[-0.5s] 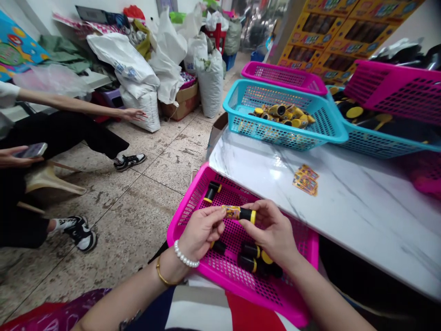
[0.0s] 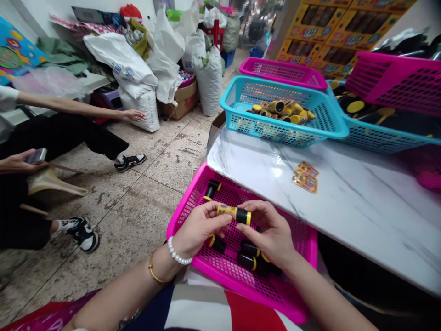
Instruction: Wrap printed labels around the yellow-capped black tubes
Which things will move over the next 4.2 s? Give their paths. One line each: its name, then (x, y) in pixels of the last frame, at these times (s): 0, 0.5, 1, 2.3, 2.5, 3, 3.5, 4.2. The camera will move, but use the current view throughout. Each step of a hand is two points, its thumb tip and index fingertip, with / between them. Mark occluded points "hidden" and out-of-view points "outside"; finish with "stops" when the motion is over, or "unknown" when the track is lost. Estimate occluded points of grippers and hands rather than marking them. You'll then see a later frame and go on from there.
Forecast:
black tube with yellow cap: (241, 216) (233, 220) (233, 224) (324, 105) hidden hidden hidden hidden
yellow printed label: (227, 212) (227, 218) (230, 223) (323, 105) hidden hidden hidden hidden
left hand: (232, 216)/(228, 208) (236, 219)/(236, 212) (228, 209)/(228, 217) (245, 262)/(249, 257) (237, 249)/(241, 248) (220, 220)/(216, 209) (217, 227)/(226, 219) (237, 220)/(237, 212)
right hand: (241, 225)/(247, 212) (240, 227)/(239, 215) (241, 228)/(237, 214) (337, 124)/(352, 97) (283, 193)/(275, 190) (254, 231)/(239, 221) (252, 234)/(243, 224) (298, 182)/(298, 184)

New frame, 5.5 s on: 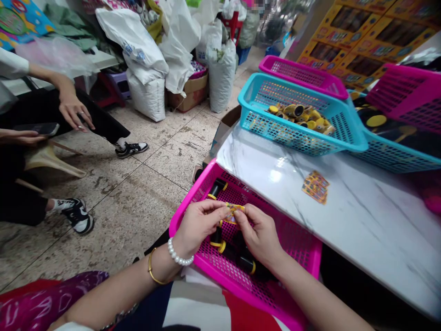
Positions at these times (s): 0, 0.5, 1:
yellow printed label: (233, 211) (225, 215) (226, 207)
left hand: (230, 208)/(231, 211) (227, 208)/(223, 209) (229, 206)/(224, 205)
right hand: (236, 212)/(238, 225) (222, 221)/(220, 222) (229, 222)/(228, 214)

